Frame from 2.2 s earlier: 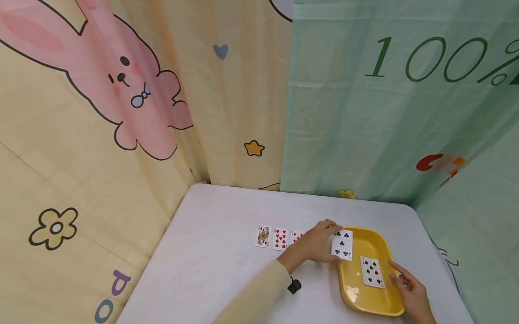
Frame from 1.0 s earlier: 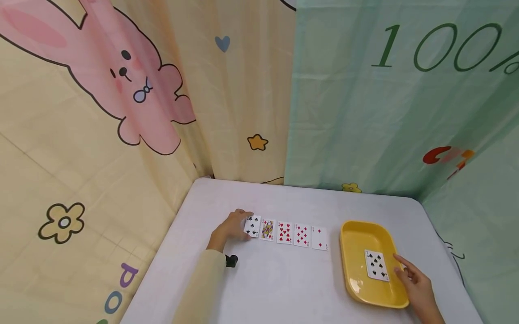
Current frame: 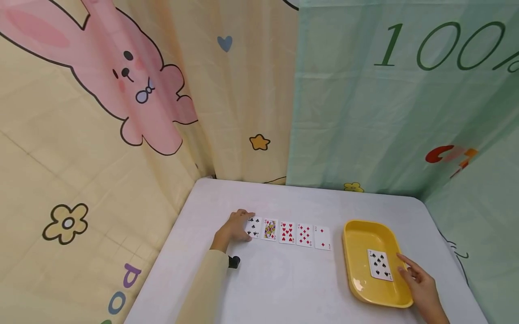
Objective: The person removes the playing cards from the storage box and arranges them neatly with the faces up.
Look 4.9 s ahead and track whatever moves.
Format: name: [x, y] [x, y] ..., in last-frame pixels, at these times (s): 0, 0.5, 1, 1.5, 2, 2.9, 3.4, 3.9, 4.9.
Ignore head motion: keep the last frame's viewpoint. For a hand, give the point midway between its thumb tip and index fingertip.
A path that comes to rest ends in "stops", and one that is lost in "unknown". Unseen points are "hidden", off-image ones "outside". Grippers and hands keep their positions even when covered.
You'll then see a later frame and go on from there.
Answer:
eight of spades card: [380, 265] [380, 265] [380, 265] [380, 265] [380, 265] [382, 266] [383, 263] [365, 247] [332, 257]
left hand: [252, 227] [251, 225] [263, 212] [339, 221] [387, 258] [378, 273] [382, 267] [364, 250] [330, 259]

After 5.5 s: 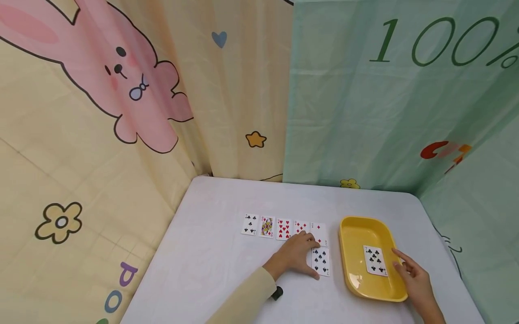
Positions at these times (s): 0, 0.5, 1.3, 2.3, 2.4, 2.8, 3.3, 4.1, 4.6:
eight of clubs card: [375, 260] [375, 260] [375, 260] [375, 260] [375, 260] [376, 263] [377, 263] [379, 259] [365, 250]
left hand: [319, 264] [319, 265] [342, 246] [377, 263] [377, 264] [373, 272] [372, 269] [376, 262] [361, 252]

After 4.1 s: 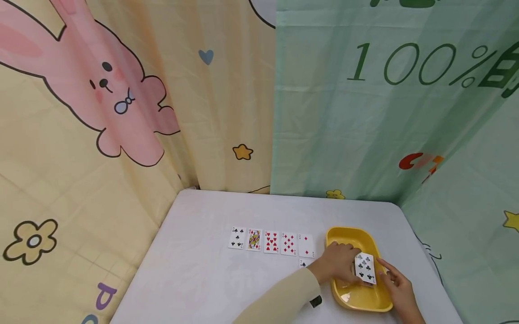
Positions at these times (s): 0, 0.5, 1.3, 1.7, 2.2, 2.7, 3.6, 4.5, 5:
eight of clubs card: [365, 267] [350, 259] [298, 251] [290, 257] [289, 265] [291, 270] stops
left hand: [362, 270] [347, 260] [294, 253] [286, 256] [285, 267] [287, 272] [290, 266] [333, 245] [357, 259]

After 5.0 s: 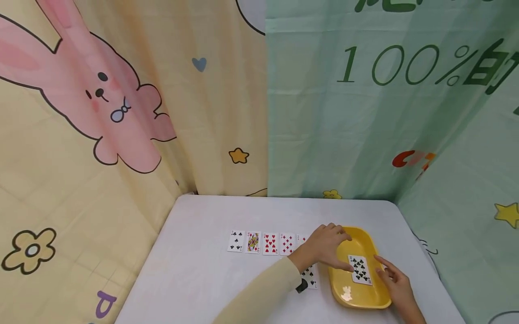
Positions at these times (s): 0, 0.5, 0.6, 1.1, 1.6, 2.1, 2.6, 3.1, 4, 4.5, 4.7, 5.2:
ten of clubs card: [360, 269] [360, 269] [360, 269] [360, 270] [360, 271] [360, 270] [360, 268] [339, 253] [285, 247] [268, 259] [266, 263] [268, 269]
left hand: [353, 257] [362, 267] [362, 269] [357, 277] [356, 274] [358, 271] [357, 269] [336, 254] [279, 248] [262, 260] [260, 264] [263, 270]

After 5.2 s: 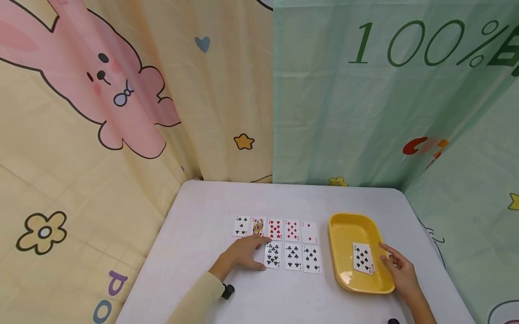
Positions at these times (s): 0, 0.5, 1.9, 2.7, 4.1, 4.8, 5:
left hand: [267, 256] [269, 256] [310, 222] [351, 238] [361, 261] stops

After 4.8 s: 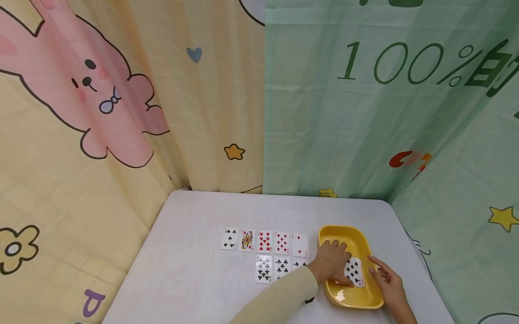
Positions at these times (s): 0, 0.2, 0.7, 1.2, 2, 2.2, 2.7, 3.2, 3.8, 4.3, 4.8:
nine of spades card: [353, 271] [353, 271] [352, 271] [352, 269] [337, 250] [327, 246] [287, 240] [252, 247] [244, 266] stops
left hand: [352, 275] [352, 276] [352, 275] [353, 271] [339, 251] [327, 248] [288, 242] [251, 249] [242, 268] stops

